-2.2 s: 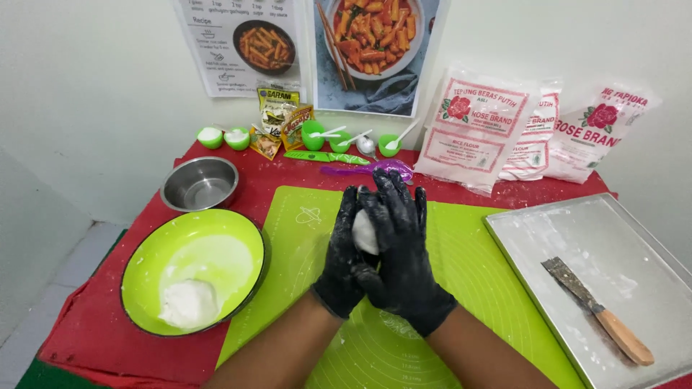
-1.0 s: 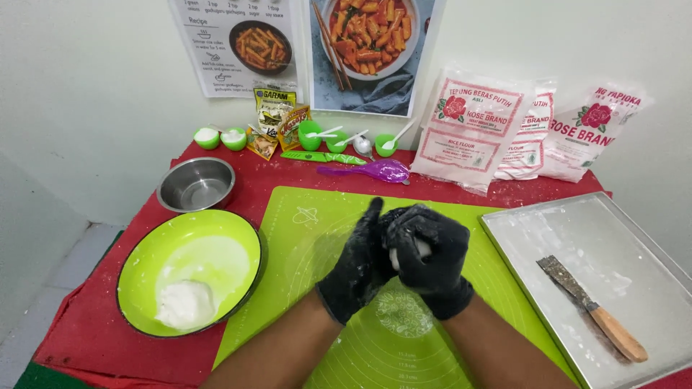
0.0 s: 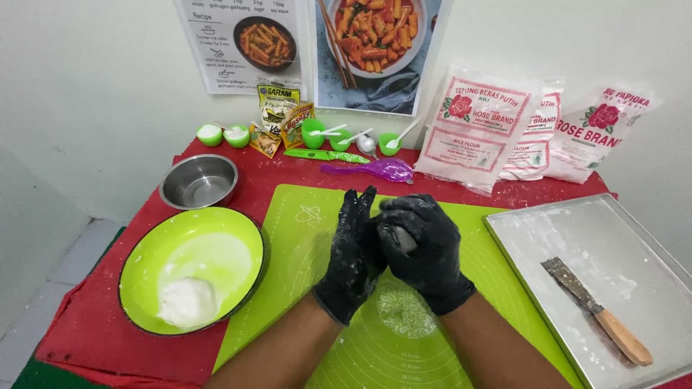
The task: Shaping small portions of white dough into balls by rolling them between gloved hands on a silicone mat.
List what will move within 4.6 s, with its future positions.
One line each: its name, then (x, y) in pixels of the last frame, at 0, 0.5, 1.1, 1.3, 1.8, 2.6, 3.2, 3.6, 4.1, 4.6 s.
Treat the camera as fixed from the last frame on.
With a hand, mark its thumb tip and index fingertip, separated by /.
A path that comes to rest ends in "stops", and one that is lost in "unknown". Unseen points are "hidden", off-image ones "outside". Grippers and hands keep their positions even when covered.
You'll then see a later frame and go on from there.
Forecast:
white dough ball: (402, 238) (386, 239) (391, 224) (388, 225) (377, 222) (371, 227) (390, 229) (405, 243) (384, 231) (371, 220)
left hand: (348, 199)/(374, 185) (367, 195)/(398, 192) (424, 210)/(411, 189) (429, 212)/(414, 190) (371, 189)/(396, 194) (343, 186)/(376, 194) (356, 187)/(385, 196) (362, 193)/(393, 198) (363, 187)/(392, 188) (369, 197)/(377, 182)
right hand: (376, 232)/(378, 215) (386, 249)/(379, 206) (420, 244)/(420, 169) (408, 228)/(440, 176) (364, 236)/(405, 170) (405, 237)/(401, 179) (392, 255)/(402, 191) (376, 238)/(381, 219) (384, 247)/(377, 203) (425, 207)/(417, 164)

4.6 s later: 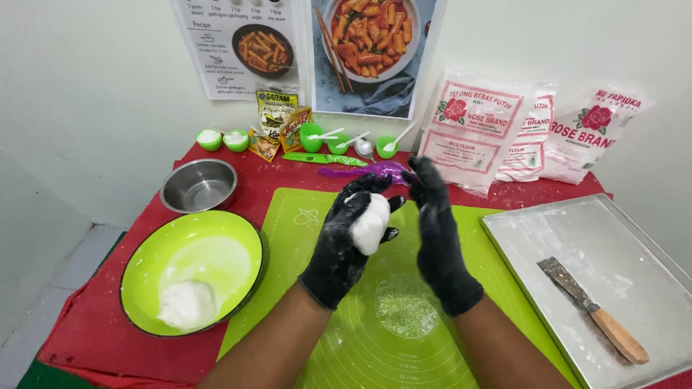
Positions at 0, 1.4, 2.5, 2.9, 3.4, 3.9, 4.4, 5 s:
white dough ball: (369, 223) (430, 185) (347, 213) (355, 218) (418, 249) (373, 231) (368, 223) (365, 220)
left hand: (366, 199)/(375, 184) (307, 185)/(343, 151) (347, 190)/(343, 192) (332, 185)/(360, 181) (368, 199)/(399, 197) (366, 185)/(388, 187) (353, 191)/(369, 203) (359, 186)/(380, 198)
right hand: (421, 209)/(413, 167) (448, 183)/(435, 171) (376, 228)/(383, 208) (404, 209)/(396, 204) (388, 232)/(388, 232) (358, 251)/(373, 190) (364, 246)/(352, 204) (366, 247)/(366, 202)

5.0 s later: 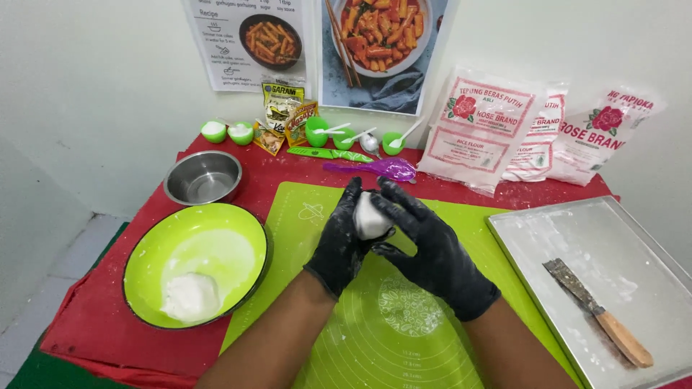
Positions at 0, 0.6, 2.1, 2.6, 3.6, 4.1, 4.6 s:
white dough ball: (372, 216) (389, 212) (373, 226) (413, 213) (398, 226) (386, 218) (397, 234)
left hand: (366, 182)/(387, 195) (390, 188)/(382, 193) (369, 203)/(368, 192) (351, 185)/(374, 176) (361, 182)/(394, 192) (382, 185)/(408, 191) (378, 204)/(393, 189)
right hand: (373, 243)/(374, 198) (386, 233)/(394, 196) (355, 265)/(369, 193) (390, 225)/(404, 186) (368, 250)/(377, 205) (371, 269)/(392, 192) (374, 257)/(390, 201)

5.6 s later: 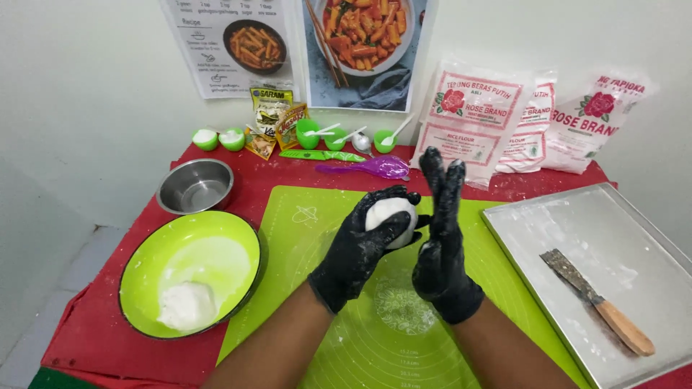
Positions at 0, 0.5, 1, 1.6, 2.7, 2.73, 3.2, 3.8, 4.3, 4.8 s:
white dough ball: (391, 221) (396, 237) (365, 224) (363, 218) (358, 218) (360, 220) (395, 240) (417, 254) (385, 237) (356, 213)
left hand: (418, 213)/(407, 183) (363, 195)/(392, 193) (357, 187)/(380, 190) (330, 180)/(368, 196) (345, 180)/(368, 190) (348, 180)/(370, 191) (361, 195)/(391, 195) (372, 197)/(412, 193) (398, 214)/(402, 210) (336, 177)/(362, 189)
right hand: (423, 252)/(454, 162) (365, 249)/(377, 210) (357, 264)/(372, 189) (374, 254)/(393, 188) (374, 267)/(385, 191) (377, 265)/(390, 189) (364, 253)/(372, 212) (405, 241)/(404, 236) (373, 269)/(394, 193) (348, 255)/(373, 193)

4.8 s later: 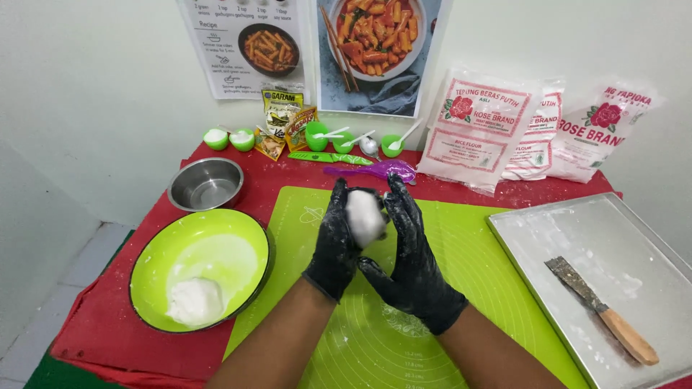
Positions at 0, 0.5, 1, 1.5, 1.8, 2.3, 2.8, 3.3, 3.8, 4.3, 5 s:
white dough ball: (364, 217) (438, 221) (437, 241) (445, 203) (403, 201) (358, 229) (395, 222) (444, 235) (372, 225) (429, 235) (400, 244)
left hand: (346, 181)/(372, 194) (367, 187)/(406, 187) (390, 201)/(417, 212) (386, 203)/(405, 205) (374, 192)/(398, 200) (336, 183)/(352, 200) (339, 183)/(379, 178) (364, 190)/(400, 192) (359, 190)/(383, 202) (386, 204)/(416, 204) (390, 198)/(426, 194)
right hand: (357, 257)/(384, 197) (412, 212)/(425, 192) (418, 219)/(419, 226) (481, 189)/(446, 184) (449, 199)/(437, 163) (381, 257)/(392, 195) (371, 242)/(378, 196) (414, 248)/(437, 207) (372, 259)/(380, 196) (395, 232)/(416, 203) (375, 241)/(382, 221)

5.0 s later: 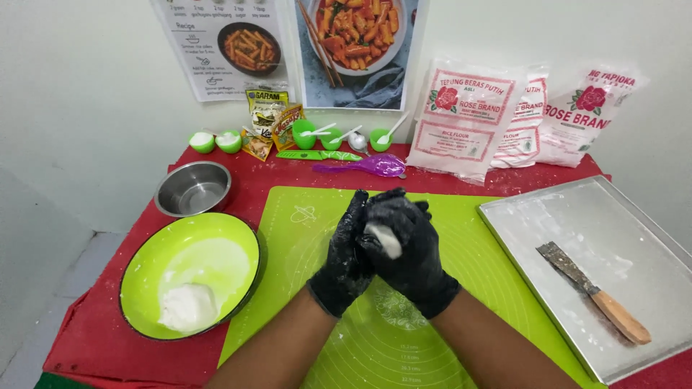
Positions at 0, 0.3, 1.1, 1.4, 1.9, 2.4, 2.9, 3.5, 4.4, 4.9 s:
white dough ball: (386, 237) (387, 222) (351, 222) (359, 228) (368, 229) (366, 228) (378, 246) (380, 246) (376, 244) (386, 251)
left hand: (374, 191)/(410, 185) (410, 207)/(405, 192) (350, 187)/(367, 196) (344, 173)/(360, 193) (356, 185)/(372, 210) (361, 176)/(383, 200) (372, 183)/(394, 214) (388, 176)/(398, 212) (379, 177)/(390, 221) (391, 185)/(396, 230)
right hand: (361, 235)/(368, 215) (399, 230)/(389, 169) (355, 252)/(367, 198) (354, 248)/(350, 202) (364, 238)/(364, 213) (357, 244)/(364, 197) (368, 251)/(369, 213) (371, 229)/(370, 221) (359, 252)/(365, 215) (376, 225)/(382, 226)

